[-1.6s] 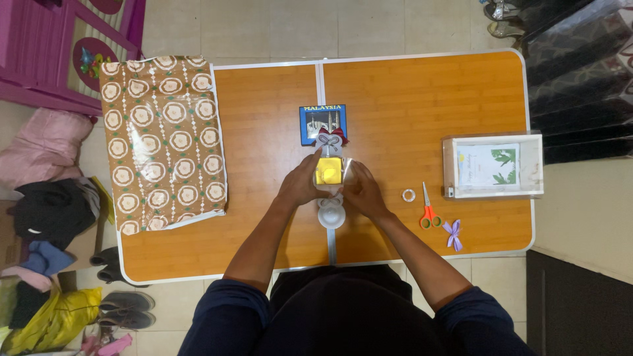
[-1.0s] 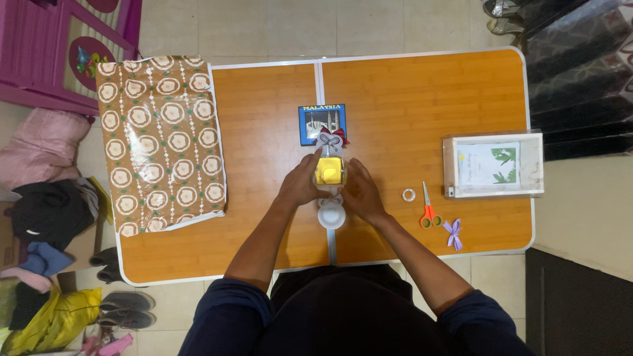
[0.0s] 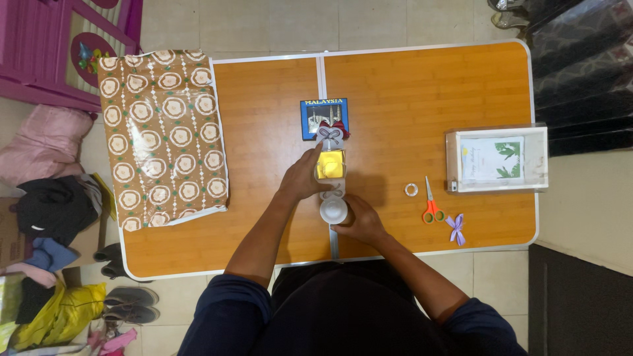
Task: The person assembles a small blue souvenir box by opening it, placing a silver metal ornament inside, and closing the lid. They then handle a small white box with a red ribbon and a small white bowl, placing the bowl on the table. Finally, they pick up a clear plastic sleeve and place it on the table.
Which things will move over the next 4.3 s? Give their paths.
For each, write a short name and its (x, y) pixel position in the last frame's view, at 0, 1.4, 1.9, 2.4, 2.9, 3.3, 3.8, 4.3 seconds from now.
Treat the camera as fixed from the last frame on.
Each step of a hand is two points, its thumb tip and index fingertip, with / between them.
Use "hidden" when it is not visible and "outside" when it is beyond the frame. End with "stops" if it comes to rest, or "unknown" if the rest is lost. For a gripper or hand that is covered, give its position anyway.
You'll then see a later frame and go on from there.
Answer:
small white bowl: (333, 210) (357, 203) (360, 175) (345, 159) (340, 159) (338, 158) (334, 162) (345, 163)
right hand: (333, 228)/(341, 197) (351, 217)/(363, 191) (352, 189)/(363, 167) (336, 173)/(348, 148) (331, 173)/(344, 149) (330, 173)/(343, 147) (327, 177)/(340, 152) (336, 177)/(350, 152)

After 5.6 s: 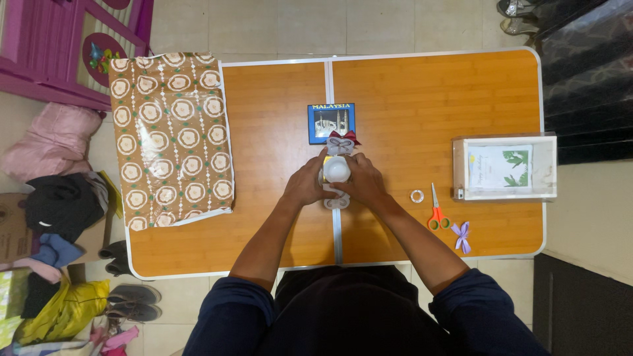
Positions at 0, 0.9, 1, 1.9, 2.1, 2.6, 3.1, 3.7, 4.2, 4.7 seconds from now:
left hand: (336, 200)/(326, 146) (337, 199)/(325, 146) (338, 199)/(325, 146) (339, 199)/(325, 145) (339, 200)/(325, 146) (339, 197)/(324, 149) (338, 199)/(326, 152) (337, 187)/(329, 157) (341, 183)/(334, 171) (334, 171)/(332, 170)
right hand: (332, 188)/(341, 159) (343, 179)/(349, 161) (346, 179)/(356, 158) (349, 178)/(346, 157) (346, 176)/(348, 155) (344, 173)/(345, 149) (346, 172)/(346, 154) (350, 162)/(348, 150) (348, 161)/(354, 140) (348, 161)/(347, 159)

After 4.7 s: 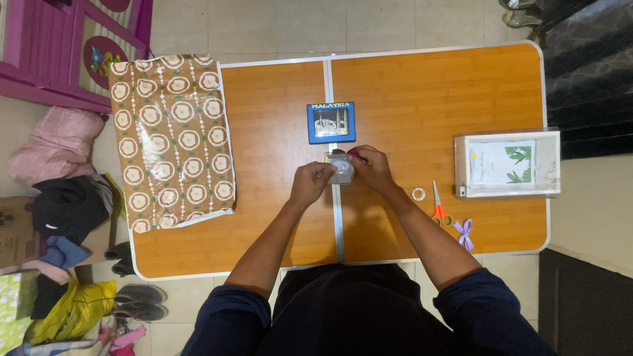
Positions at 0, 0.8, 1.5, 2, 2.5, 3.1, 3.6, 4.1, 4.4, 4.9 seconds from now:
left hand: (335, 169)/(332, 168) (324, 164)/(326, 164) (328, 163)/(327, 164) (330, 159)/(328, 161) (331, 160)/(327, 165) (327, 169)/(323, 165) (334, 182)/(320, 170) (327, 176)/(321, 163) (327, 173)/(318, 161) (313, 166)/(306, 155)
right hand: (349, 159)/(348, 157) (355, 163)/(353, 160) (354, 174)/(347, 166) (353, 178)/(347, 169) (350, 181)/(343, 172) (346, 183)/(348, 170) (351, 183)/(354, 168) (349, 179)/(350, 162) (347, 176)/(349, 158) (361, 162)/(362, 150)

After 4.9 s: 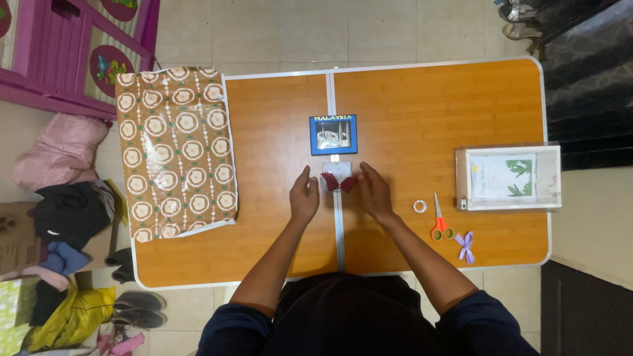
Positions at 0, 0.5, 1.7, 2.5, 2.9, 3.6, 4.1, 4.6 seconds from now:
small white gift box with red ribbon: (337, 176) (337, 176) (337, 176) (337, 176) (331, 175) (362, 160) (378, 150) (380, 156)
blue Malaysia souvenir box: (333, 134) (333, 134) (371, 105) (380, 103) stops
left hand: (314, 179)/(307, 167) (315, 156)/(305, 143) (352, 125)/(350, 107) (343, 142)/(336, 127) (330, 182)/(320, 165) (356, 171)/(353, 153) (374, 161)/(371, 143) (378, 171)/(370, 152)
right hand: (362, 176)/(363, 163) (359, 153)/(366, 135) (390, 122)/(392, 107) (386, 147)/(391, 131) (346, 190)/(350, 168) (376, 175)/(376, 156) (392, 167)/(392, 148) (407, 177)/(408, 157)

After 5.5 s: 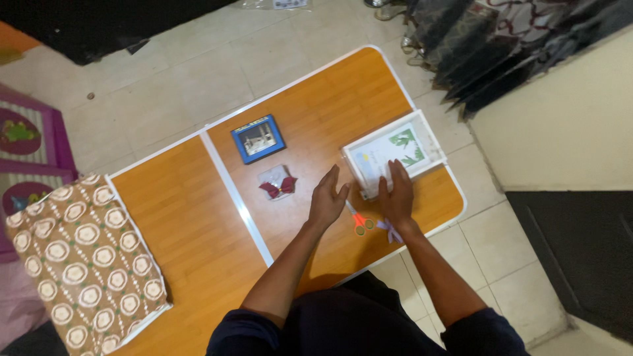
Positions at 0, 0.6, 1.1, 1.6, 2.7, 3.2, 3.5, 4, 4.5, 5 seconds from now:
white picture frame in clear plastic sleeve: (393, 154) (388, 160) (389, 159) (380, 155) (264, 192) (221, 231) (227, 235) (238, 234) (232, 238) (236, 233)
left hand: (347, 185)/(334, 165) (366, 183)/(344, 161) (361, 183)/(347, 162) (348, 182)/(334, 164) (230, 230)/(216, 217) (190, 265)/(179, 251) (196, 265)/(186, 251) (206, 262)/(197, 249) (209, 271)/(192, 272) (238, 269)/(226, 266)
right hand: (384, 178)/(391, 163) (423, 160)/(436, 146) (422, 158)/(431, 152) (414, 155)/(428, 145) (301, 193)/(309, 179) (256, 233)/(261, 217) (259, 239)/(265, 225) (269, 237)/(275, 225) (259, 230)/(262, 213) (243, 215)/(233, 197)

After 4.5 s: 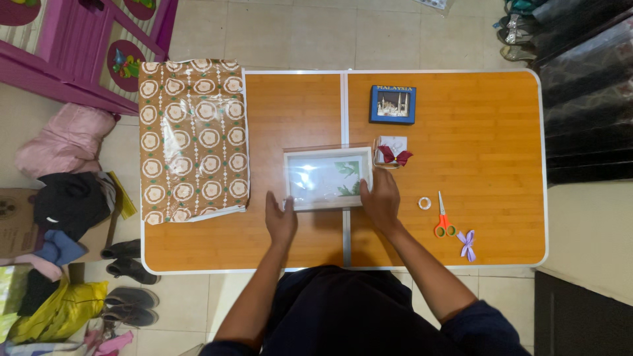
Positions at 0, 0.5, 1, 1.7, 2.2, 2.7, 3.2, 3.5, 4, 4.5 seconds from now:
white picture frame in clear plastic sleeve: (329, 178) (327, 176) (320, 172) (322, 184) (321, 188) (322, 187) (321, 193) stops
left hand: (290, 198)/(269, 192) (315, 209)/(299, 201) (302, 191)/(285, 179) (295, 174)/(289, 166) (290, 182)/(288, 173) (296, 187)/(290, 179) (294, 197)/(291, 188) stops
right hand: (363, 181)/(374, 168) (350, 162)/(350, 141) (352, 170)/(354, 151) (339, 204)/(355, 197) (336, 209)/(353, 200) (337, 208)/(358, 182) (338, 215)/(358, 187) (340, 216)/(356, 193) (340, 214)/(352, 194) (341, 215)/(357, 191)

